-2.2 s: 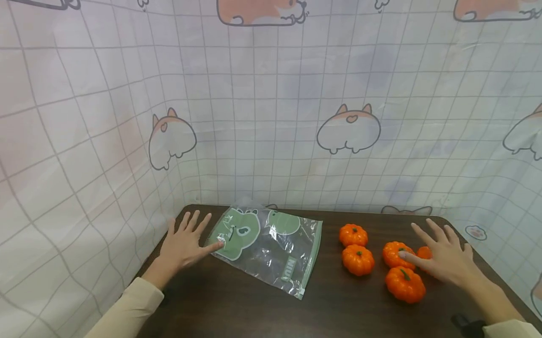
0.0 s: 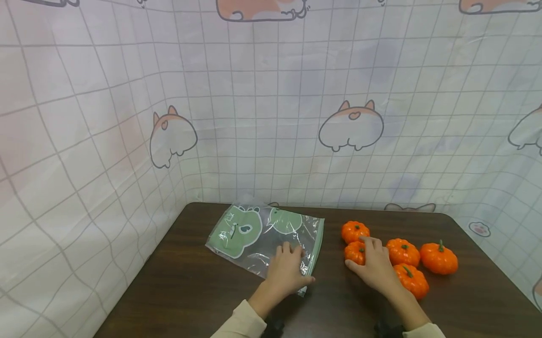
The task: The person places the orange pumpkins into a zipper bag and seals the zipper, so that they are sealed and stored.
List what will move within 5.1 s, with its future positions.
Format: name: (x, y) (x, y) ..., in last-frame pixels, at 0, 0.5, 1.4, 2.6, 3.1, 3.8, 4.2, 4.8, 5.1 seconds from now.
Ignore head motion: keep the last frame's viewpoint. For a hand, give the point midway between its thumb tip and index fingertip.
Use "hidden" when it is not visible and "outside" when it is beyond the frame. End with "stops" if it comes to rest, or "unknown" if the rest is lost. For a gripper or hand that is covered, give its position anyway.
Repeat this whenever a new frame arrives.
clear zipper bag with green cartoon print: (268, 243) (267, 242) (268, 236) (268, 232) (270, 231) (276, 229) (280, 228) (292, 226) (293, 225)
small orange pumpkin: (357, 255) (356, 255) (349, 256) (338, 241) (332, 240) (326, 243) (324, 244) (318, 253) (319, 254)
left hand: (306, 265) (300, 273) (283, 271) (289, 250) (291, 251) (295, 248) (299, 244) stops
right hand: (350, 246) (350, 247) (343, 251) (333, 235) (328, 235) (322, 237) (321, 239) (315, 247) (316, 247)

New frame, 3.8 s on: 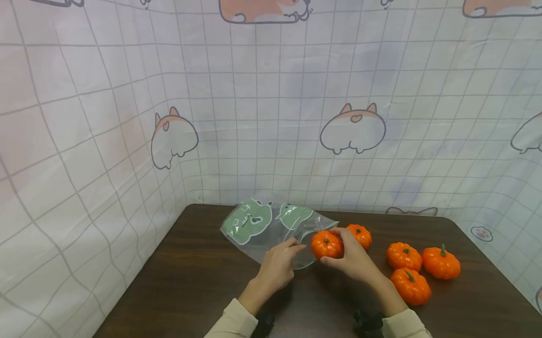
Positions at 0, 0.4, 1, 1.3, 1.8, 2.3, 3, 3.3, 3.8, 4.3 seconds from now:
clear zipper bag with green cartoon print: (277, 232) (280, 231) (292, 229) stops
small orange pumpkin: (327, 246) (325, 248) (319, 256) stops
left hand: (296, 251) (299, 248) (302, 246) (301, 244) (299, 241) stops
right hand: (323, 241) (322, 243) (315, 250) (317, 251) (319, 251) (318, 252) (330, 242) (342, 233) (365, 221) (392, 232)

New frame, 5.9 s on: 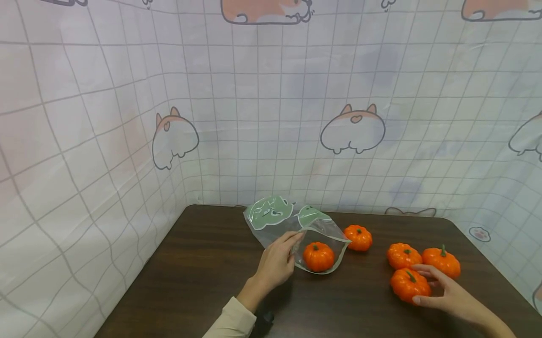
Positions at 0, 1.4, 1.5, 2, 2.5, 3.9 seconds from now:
small orange pumpkin: (411, 285) (399, 275) (395, 272) (372, 267) (354, 267) (333, 266)
right hand: (406, 276) (395, 265) (391, 263) (370, 258) (352, 259) (332, 259)

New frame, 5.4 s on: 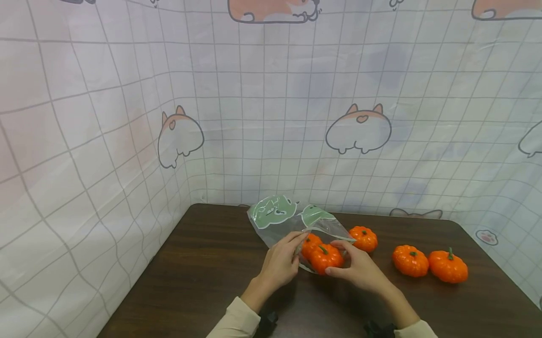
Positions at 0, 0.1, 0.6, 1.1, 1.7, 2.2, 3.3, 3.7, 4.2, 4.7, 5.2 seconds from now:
right hand: (325, 251) (324, 250) (321, 249) (323, 249) (321, 250) (321, 252) (342, 238) (357, 228) (360, 226) (358, 229) (358, 233)

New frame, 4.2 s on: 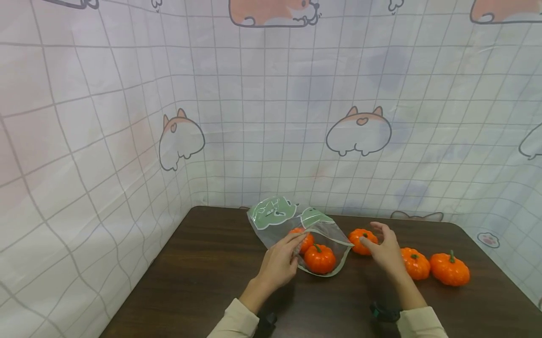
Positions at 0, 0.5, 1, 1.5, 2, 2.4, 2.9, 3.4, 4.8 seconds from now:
small orange pumpkin: (362, 241) (363, 241) (364, 242) (365, 240) (368, 232) (371, 227) (370, 225) (367, 222) (354, 246)
right hand: (360, 228) (359, 231) (359, 236) (361, 236) (364, 227) (367, 222) (367, 219) (365, 216) (352, 240)

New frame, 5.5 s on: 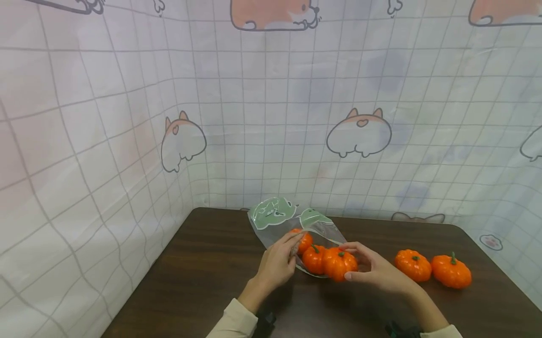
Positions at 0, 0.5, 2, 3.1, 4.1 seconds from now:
small orange pumpkin: (340, 265) (331, 276) (323, 261) (318, 260) (317, 260)
right hand: (339, 256) (331, 266) (323, 253) stops

